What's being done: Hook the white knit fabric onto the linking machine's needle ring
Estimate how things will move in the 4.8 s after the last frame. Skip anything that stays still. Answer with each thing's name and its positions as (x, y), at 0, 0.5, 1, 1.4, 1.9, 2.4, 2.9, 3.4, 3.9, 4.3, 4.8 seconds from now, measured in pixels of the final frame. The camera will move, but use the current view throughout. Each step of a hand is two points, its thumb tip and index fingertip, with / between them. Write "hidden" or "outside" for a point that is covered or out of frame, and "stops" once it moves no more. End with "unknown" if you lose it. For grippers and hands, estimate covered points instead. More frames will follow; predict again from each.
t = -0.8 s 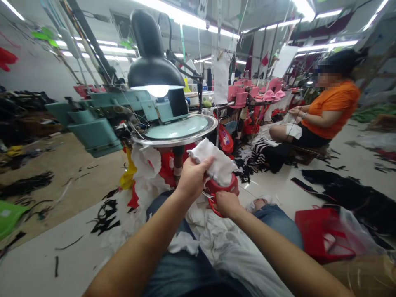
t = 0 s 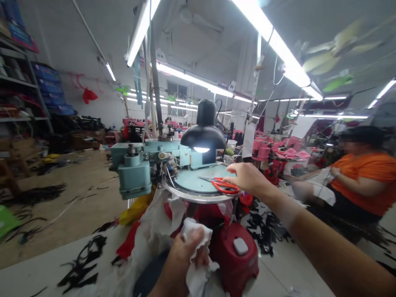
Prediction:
red-handled scissors: (222, 184) (222, 184) (213, 175) (215, 178) stops
white knit fabric piece: (198, 252) (238, 275) (212, 232) (232, 238) (198, 243) (185, 220) (182, 212) (184, 213) (184, 214) (183, 216) (177, 219)
left hand: (204, 229)/(200, 247) (249, 292)/(253, 288) (220, 239)/(222, 249) (232, 253)/(221, 221) (203, 221)/(204, 225) (189, 205)/(191, 210) (185, 203)/(187, 210) (186, 201)/(188, 209) (186, 202)/(189, 209) (183, 204)/(181, 206) (180, 201)/(186, 201)
right hand: (230, 185)/(233, 185) (231, 262)/(229, 262) (220, 178)/(217, 179) (235, 234)/(231, 235) (209, 226)/(205, 221) (192, 207)/(190, 205) (187, 201)/(187, 200) (190, 205)/(192, 209) (191, 205)/(191, 208) (191, 206)/(192, 209) (194, 208)/(194, 210)

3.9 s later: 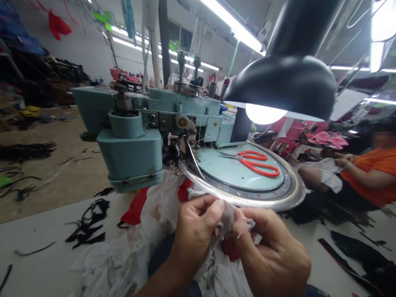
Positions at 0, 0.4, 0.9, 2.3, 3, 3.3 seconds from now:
white knit fabric piece: (225, 223) (225, 229) (218, 236) (214, 239) (215, 237) (215, 235)
left hand: (224, 201)/(225, 210) (219, 204)/(218, 208) (222, 205)/(229, 205) (222, 207)/(229, 206) (228, 192)/(230, 199) (230, 192)/(229, 199)
right hand: (241, 213)/(237, 216) (240, 214)/(240, 217) (244, 217)/(243, 219) (243, 217)/(242, 216) (245, 221)/(243, 225) (247, 217)/(244, 220)

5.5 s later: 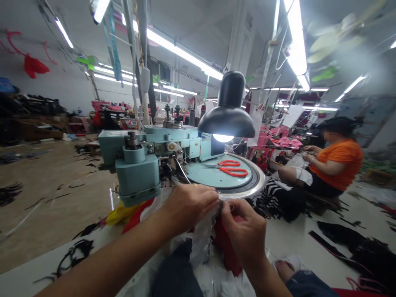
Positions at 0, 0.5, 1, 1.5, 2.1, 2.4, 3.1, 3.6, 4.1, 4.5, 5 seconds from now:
white knit fabric piece: (204, 233) (205, 231) (206, 232) (208, 234) (210, 230) (210, 224) (213, 216) (211, 209) (212, 209) (212, 211) (213, 214)
right hand: (225, 203)/(223, 206) (226, 204)/(224, 207) (228, 201)/(222, 206) (226, 200)/(222, 205) (226, 200)/(222, 208) (225, 199)/(223, 209) (206, 220)/(208, 201) (214, 207)/(210, 205) (218, 204)/(215, 203) (219, 203)/(216, 204) (222, 203)/(218, 207)

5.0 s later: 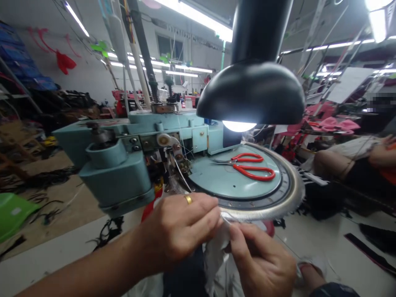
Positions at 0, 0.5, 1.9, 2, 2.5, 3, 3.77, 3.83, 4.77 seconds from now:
white knit fabric piece: (218, 249) (220, 254) (224, 258) (224, 257) (225, 254) (227, 254) (222, 254) (213, 246) outside
left hand: (215, 226)/(222, 221) (220, 230)/(228, 218) (226, 226)/(235, 220) (226, 226)/(235, 220) (227, 222)/(235, 221) (231, 225)/(237, 221) (232, 220)/(232, 210) (230, 229)/(228, 207) outside/(367, 295)
right hand: (233, 229)/(227, 233) (236, 224)/(227, 246) (234, 229)/(234, 225) (234, 227)/(232, 226) (234, 225)/(229, 229) (235, 224)/(229, 230) (214, 267)/(222, 235) (212, 271)/(214, 247) (394, 296)/(383, 287)

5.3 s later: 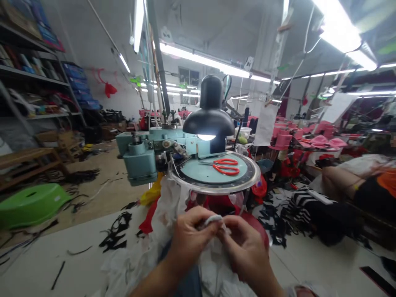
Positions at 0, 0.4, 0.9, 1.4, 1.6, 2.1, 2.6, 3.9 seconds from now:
white knit fabric piece: (213, 227) (204, 218) (201, 204) (201, 204) (202, 206) (202, 210) (199, 204) (201, 213)
left hand: (221, 221)/(219, 222) (205, 207)/(203, 207) (204, 198)/(208, 204) (202, 195)/(206, 205) (201, 195)/(204, 205) (202, 194)/(204, 205) (197, 196)/(201, 192) (210, 188)/(211, 194)
right hand: (224, 235)/(225, 219) (212, 209)/(211, 210) (207, 196)/(204, 193) (207, 193)/(205, 192) (211, 194)/(212, 199) (209, 199)/(209, 205) (209, 200)/(210, 200) (218, 196)/(216, 199)

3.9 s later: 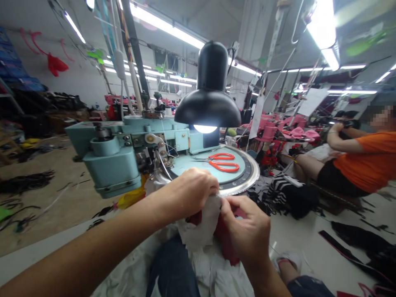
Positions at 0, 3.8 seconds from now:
white knit fabric piece: (205, 223) (197, 211)
left hand: (213, 190)/(214, 197) (175, 202)/(182, 197)
right hand: (225, 200)/(221, 203) (202, 205)/(198, 201)

